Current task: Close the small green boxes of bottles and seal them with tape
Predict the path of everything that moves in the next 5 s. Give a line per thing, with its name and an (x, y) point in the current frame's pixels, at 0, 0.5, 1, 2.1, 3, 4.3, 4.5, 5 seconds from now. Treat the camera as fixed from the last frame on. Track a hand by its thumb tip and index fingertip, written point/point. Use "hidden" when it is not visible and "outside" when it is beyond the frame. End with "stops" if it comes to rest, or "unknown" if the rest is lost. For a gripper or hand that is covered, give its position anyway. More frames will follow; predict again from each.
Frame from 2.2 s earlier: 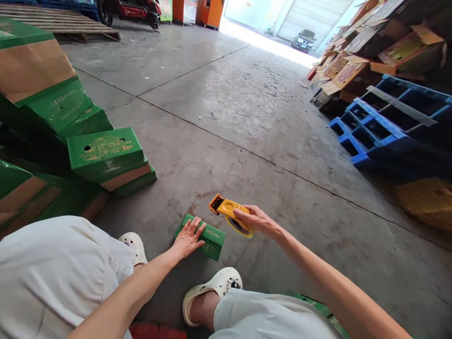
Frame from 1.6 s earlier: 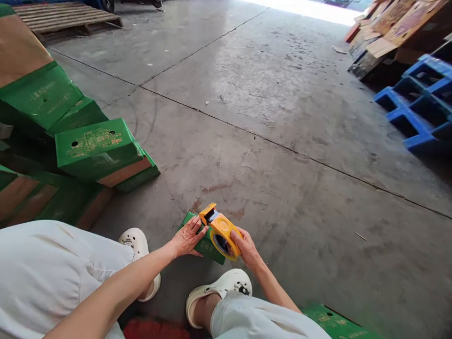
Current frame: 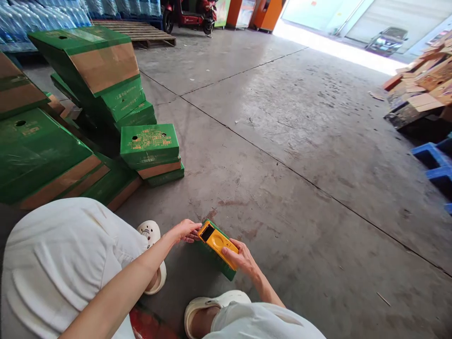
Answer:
yellow tape dispenser: (219, 244) (221, 244) (223, 245) (234, 257) (230, 254) (230, 256) stops
left hand: (207, 225)/(201, 232) (211, 231)/(208, 232) (214, 228)/(209, 232) (188, 204)/(185, 207) (192, 218)/(189, 223) (201, 223)/(201, 217) (203, 233)/(210, 215) (196, 256)/(216, 230)
right hand: (222, 248)/(221, 250) (225, 251)/(223, 251) (228, 252)/(224, 252) (239, 262)/(241, 271) (234, 260)/(239, 271) (234, 263)/(237, 271) (235, 263)/(234, 270) (236, 265)/(237, 273)

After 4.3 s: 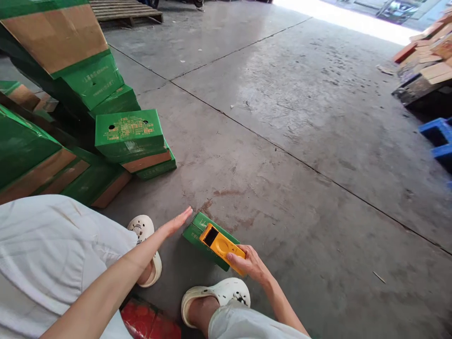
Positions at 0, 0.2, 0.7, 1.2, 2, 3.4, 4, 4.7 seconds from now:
yellow tape dispenser: (223, 248) (224, 249) (225, 250) (233, 259) (235, 264) (253, 283) (280, 305) (241, 264)
left hand: (195, 214)/(196, 208) (196, 225)/(205, 206) (190, 248)/(211, 220) (190, 247)/(210, 221) (211, 259)/(224, 231) (224, 269)/(238, 242) stops
right hand: (227, 254)/(231, 262) (228, 255)/(229, 261) (228, 257)/(231, 264) (236, 264)/(243, 274) (236, 269)/(245, 279) (256, 290)/(268, 303) (280, 309)/(297, 327) (239, 264)/(245, 268)

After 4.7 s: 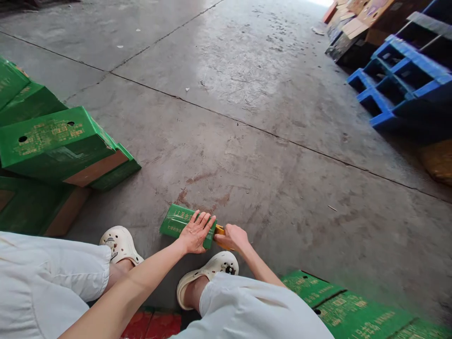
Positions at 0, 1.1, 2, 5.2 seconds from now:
small green cardboard box: (188, 227) (193, 227) (195, 219) (196, 214)
yellow tape dispenser: (222, 235) (225, 241) (238, 224) (224, 236)
left hand: (208, 248)/(215, 218) (178, 238)/(172, 203) (190, 236)/(191, 203) unknown
right hand: (220, 236)/(226, 238) (222, 241)/(229, 247) (238, 227)/(241, 239) (231, 239)/(229, 235)

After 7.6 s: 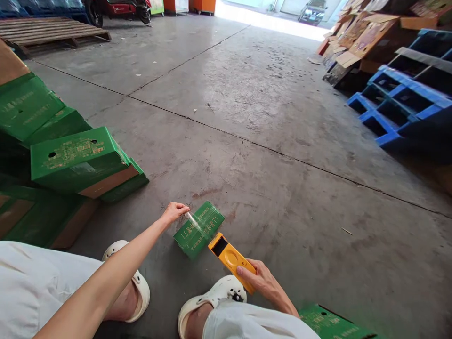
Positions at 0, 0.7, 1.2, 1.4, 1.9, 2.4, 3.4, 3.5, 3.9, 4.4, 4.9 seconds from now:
small green cardboard box: (199, 230) (199, 232) (201, 229) (201, 227) (194, 220) (192, 222) (182, 207) stops
yellow tape dispenser: (232, 260) (228, 254) (227, 254) (227, 254) (212, 239) (208, 236) (202, 230) (202, 230) (202, 231) (201, 232) (213, 258)
right hand: (237, 267)/(239, 272) (230, 260)/(234, 270) (229, 259)/(233, 268) (228, 260)/(233, 269) (215, 244)/(217, 253) unknown

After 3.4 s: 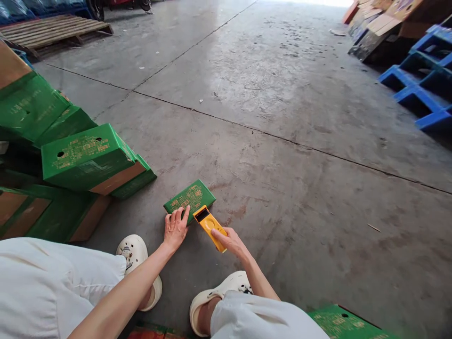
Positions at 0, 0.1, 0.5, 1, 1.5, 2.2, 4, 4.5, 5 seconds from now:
small green cardboard box: (189, 202) (189, 202) (190, 202) (190, 201) (191, 200) (184, 183) (198, 209) (198, 210) (187, 203)
yellow tape dispenser: (210, 227) (211, 226) (211, 227) (209, 229) (223, 256) (196, 207) (228, 246) (228, 243) (228, 241)
left hand: (184, 224)/(189, 205) (184, 223)/(191, 205) (192, 202)/(195, 189) (191, 221)/(192, 199) (192, 215)/(190, 191) (178, 193)/(175, 174) (188, 219)/(186, 196) (190, 222)/(189, 198) (182, 192)/(183, 192)
right hand: (210, 229)/(213, 239) (210, 229)/(214, 239) (210, 230)/(213, 240) (211, 232)/(211, 241) (223, 259)/(227, 271) (196, 208)/(199, 219) (225, 246)/(232, 258) unknown

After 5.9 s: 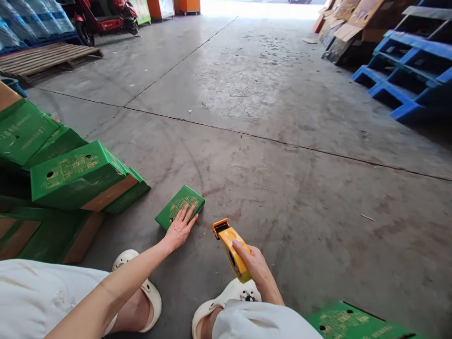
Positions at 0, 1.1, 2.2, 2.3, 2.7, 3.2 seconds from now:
small green cardboard box: (180, 210) (182, 207) (179, 208) (174, 210) (103, 145) (45, 148)
left hand: (185, 229)/(198, 216) (185, 229)/(192, 209) (179, 214)/(184, 189) (178, 211)/(182, 186) (80, 139)/(83, 96) (21, 159)/(33, 138)

